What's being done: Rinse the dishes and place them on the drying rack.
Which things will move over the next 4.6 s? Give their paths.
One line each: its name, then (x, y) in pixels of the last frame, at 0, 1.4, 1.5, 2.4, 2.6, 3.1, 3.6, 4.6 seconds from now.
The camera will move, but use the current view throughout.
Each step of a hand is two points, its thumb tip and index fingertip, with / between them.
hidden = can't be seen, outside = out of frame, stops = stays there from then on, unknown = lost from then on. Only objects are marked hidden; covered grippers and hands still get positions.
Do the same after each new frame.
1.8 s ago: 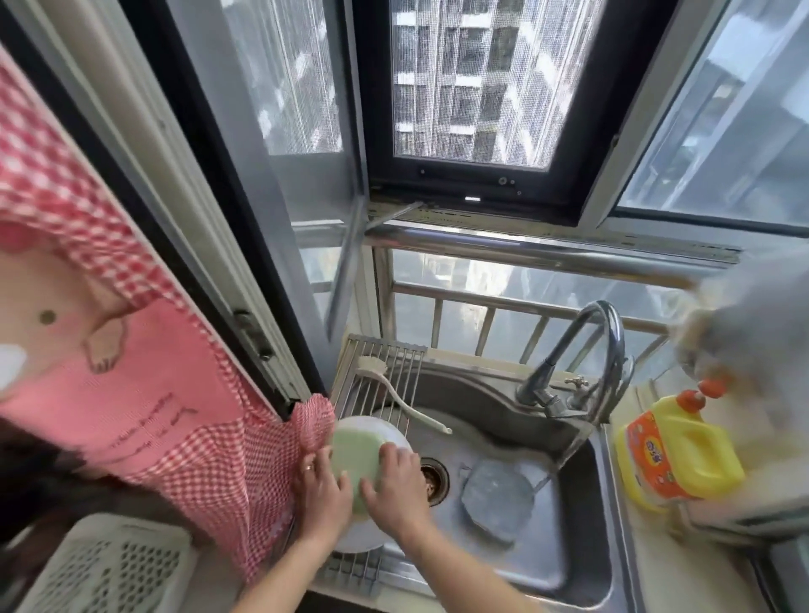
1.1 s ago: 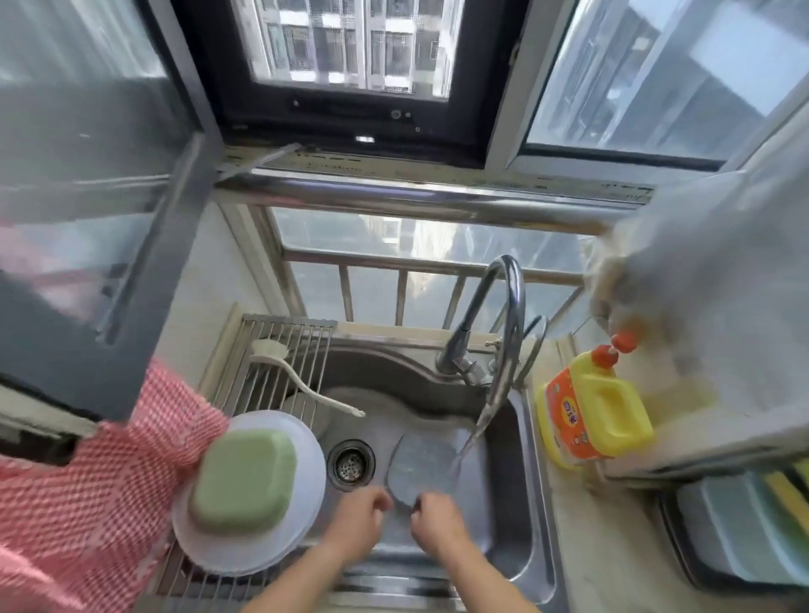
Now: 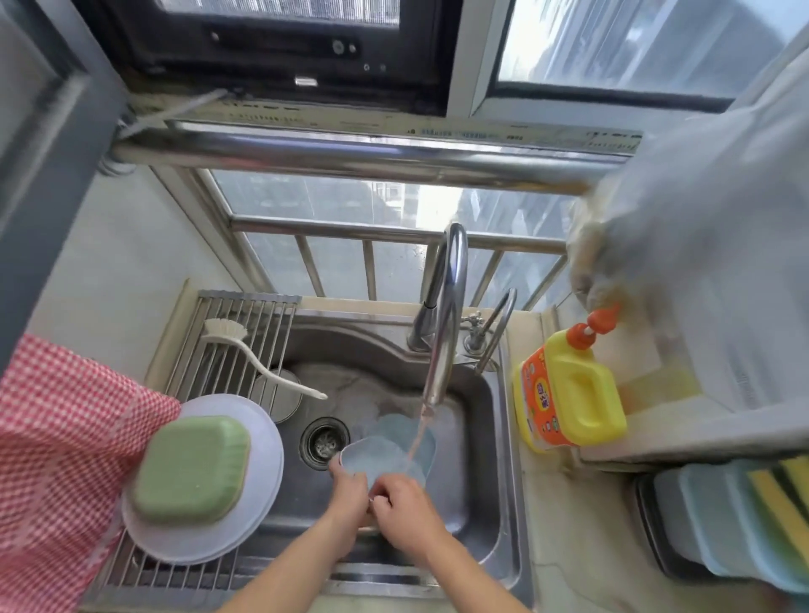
gray square dish: (379, 465) (394, 469) (393, 465) (379, 467) (383, 476) (382, 442) (385, 459) (385, 460)
left hand: (360, 484)/(356, 463) (363, 487)/(378, 440) (365, 486)/(380, 437) (357, 465)/(373, 457) (371, 462)/(371, 445) (388, 455)/(396, 435) (383, 458)/(394, 447) (375, 453)/(387, 446)
right hand: (381, 500)/(375, 506) (387, 506)/(375, 509) (402, 487)/(391, 479) (384, 483)/(388, 484) (389, 475)/(389, 475) (378, 445)/(384, 413) (389, 450)/(390, 423) (400, 447)/(393, 424)

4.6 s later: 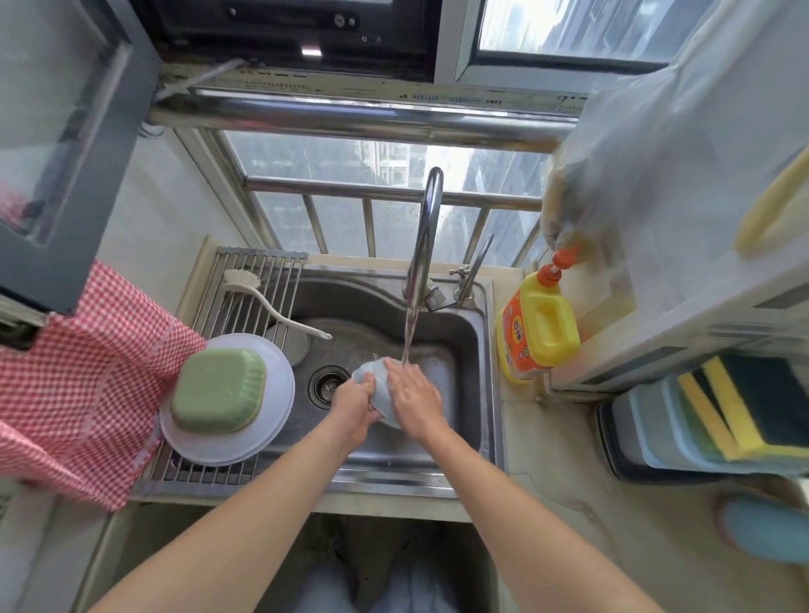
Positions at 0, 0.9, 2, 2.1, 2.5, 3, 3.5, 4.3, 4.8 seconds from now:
gray square dish: (382, 388) (373, 447) (226, 384) (221, 385) stops
light blue square dish: (404, 387) (404, 387) (404, 387) (404, 387) (404, 387) (394, 398) (378, 401) (394, 401) (372, 411)
left hand: (373, 378)/(383, 375) (349, 436)/(351, 439) (210, 386)/(177, 359) (230, 393)/(225, 357) (351, 428)/(366, 426) (370, 438)/(378, 428) (376, 410)/(376, 406) (368, 420)/(374, 368) (352, 402)/(362, 396)
right hand: (394, 374)/(389, 359) (409, 438)/(400, 456) (250, 413)/(269, 388) (272, 408)/(282, 392) (400, 429)/(401, 428) (400, 463)/(400, 443) (381, 411)/(379, 422) (370, 411)/(362, 403) (370, 402)/(370, 434)

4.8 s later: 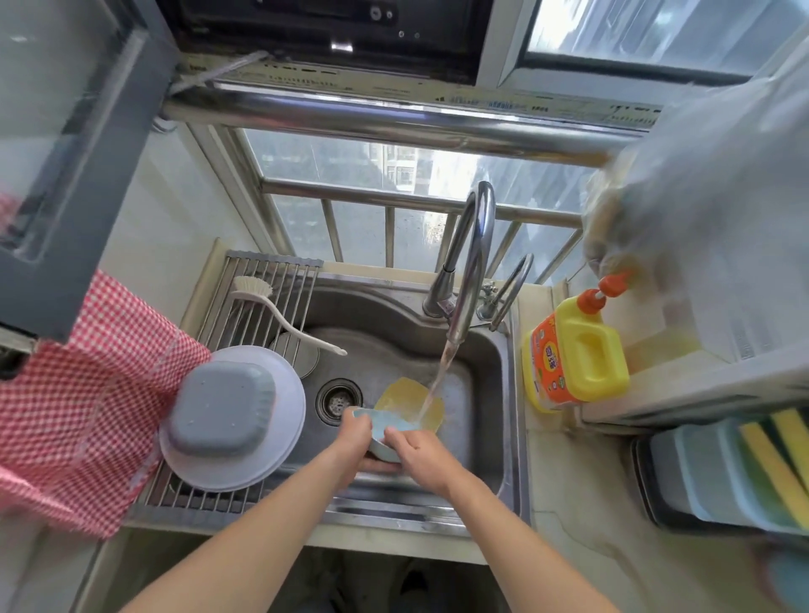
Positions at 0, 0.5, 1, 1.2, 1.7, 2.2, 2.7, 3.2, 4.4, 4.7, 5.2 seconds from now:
light blue square dish: (384, 431) (394, 434) (400, 414) (407, 432) (395, 429) (406, 424) (421, 437) (404, 433) (400, 464) (395, 469) (347, 409)
left hand: (367, 426)/(378, 419) (375, 409)/(388, 418) (395, 431)/(402, 429) (400, 440)/(408, 434) (379, 424)/(386, 424) (400, 426)/(405, 421) (395, 411)/(408, 430) (384, 424)/(398, 406) (368, 463)/(381, 493) (357, 464)/(368, 492) (292, 411)/(307, 402)
right hand: (389, 430)/(387, 464) (401, 421)/(411, 432) (383, 422)/(385, 400) (390, 414)/(388, 396) (426, 411)/(419, 418) (400, 403)/(400, 390) (422, 408)/(433, 409) (419, 430)/(415, 431) (439, 427)/(428, 446) (435, 440)/(423, 462) (375, 418)/(366, 411)

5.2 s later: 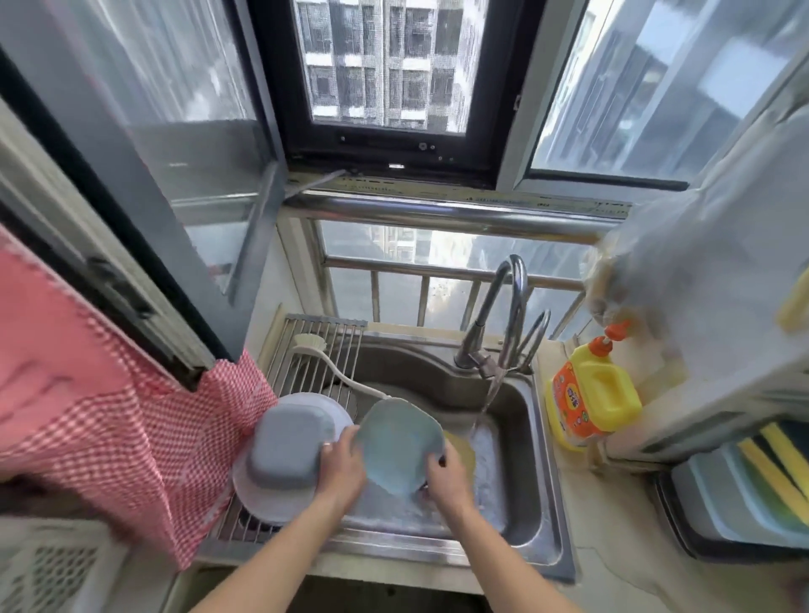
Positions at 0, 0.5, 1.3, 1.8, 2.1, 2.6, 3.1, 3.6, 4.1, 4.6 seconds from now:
light blue square dish: (398, 445) (294, 440) (288, 444) stops
yellow square dish: (456, 455) (456, 455) (456, 455) (441, 455) (444, 457) (442, 470) (446, 468) (455, 475) (460, 470) (453, 465)
left hand: (353, 444)/(364, 438) (274, 440)/(270, 414) (399, 484)/(415, 486) (428, 501)/(430, 488) (428, 485)/(435, 484) (424, 484)/(431, 452) (426, 488)/(440, 444) (434, 490)/(454, 446) (443, 487)/(452, 439) (431, 485)/(443, 441)
right hand: (426, 450)/(417, 445) (335, 485)/(300, 430) (444, 512)/(437, 513) (452, 487)/(446, 491) (443, 526)/(445, 501) (453, 476)/(445, 470) (455, 464)/(451, 457) (446, 467)/(442, 457) (440, 473)/(435, 466) (431, 477)/(430, 456)

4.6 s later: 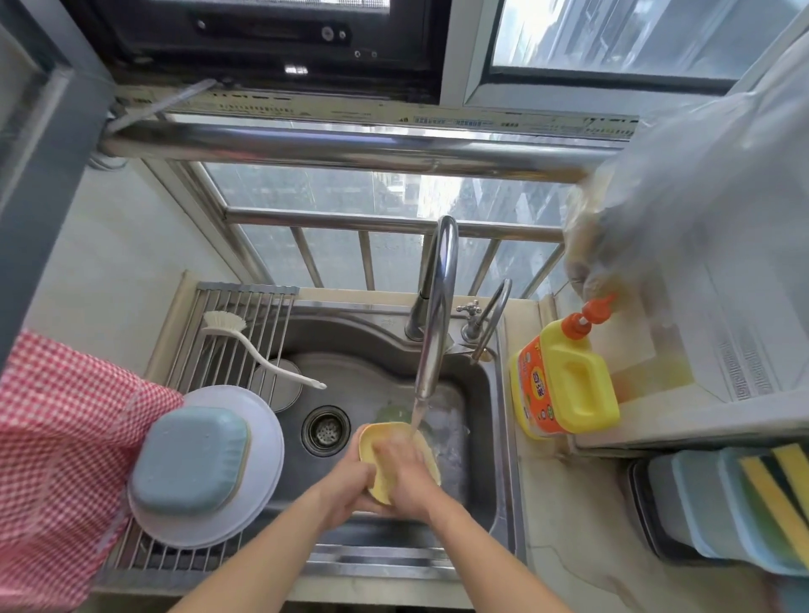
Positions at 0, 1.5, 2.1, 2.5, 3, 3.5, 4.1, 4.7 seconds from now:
yellow square dish: (397, 463) (387, 443) (387, 459) (406, 462) (400, 496) (370, 509) (195, 454) (189, 460)
left hand: (367, 492)/(386, 436) (380, 459)/(387, 452) (375, 465)/(383, 455) (394, 471)/(403, 450) (364, 476)/(378, 483) (340, 483)/(330, 480) (193, 476)/(186, 442) (285, 502)/(302, 493)
right hand: (371, 479)/(376, 448) (378, 449)/(379, 422) (411, 439)/(410, 434) (384, 440)/(375, 420) (430, 457)/(429, 466) (387, 492)/(392, 500) (201, 489)/(245, 433) (335, 491)/(332, 491)

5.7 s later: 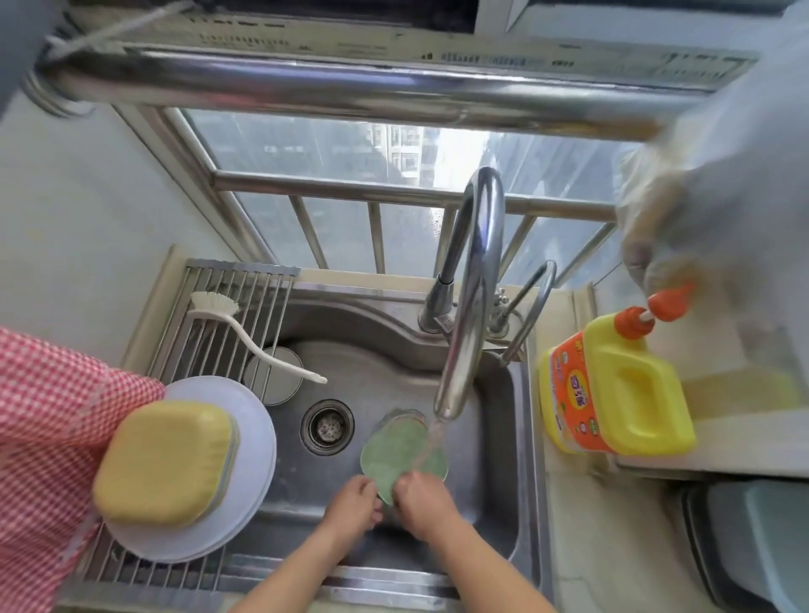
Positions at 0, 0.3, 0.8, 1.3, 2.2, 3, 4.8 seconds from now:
green square dish: (403, 458) (397, 449) (412, 463) (415, 465) (418, 444) (390, 453) (385, 505)
left hand: (372, 487)/(378, 497) (389, 472)/(377, 473) (386, 483)/(385, 430) (375, 498)/(390, 431) (386, 471)/(399, 410) (379, 453)/(395, 458) (370, 487)/(346, 491)
right hand: (408, 497)/(411, 491) (387, 499)/(390, 502) (386, 470)/(373, 458) (385, 474)/(369, 463) (395, 449)/(394, 439) (410, 435)/(410, 459) (418, 516)/(412, 536)

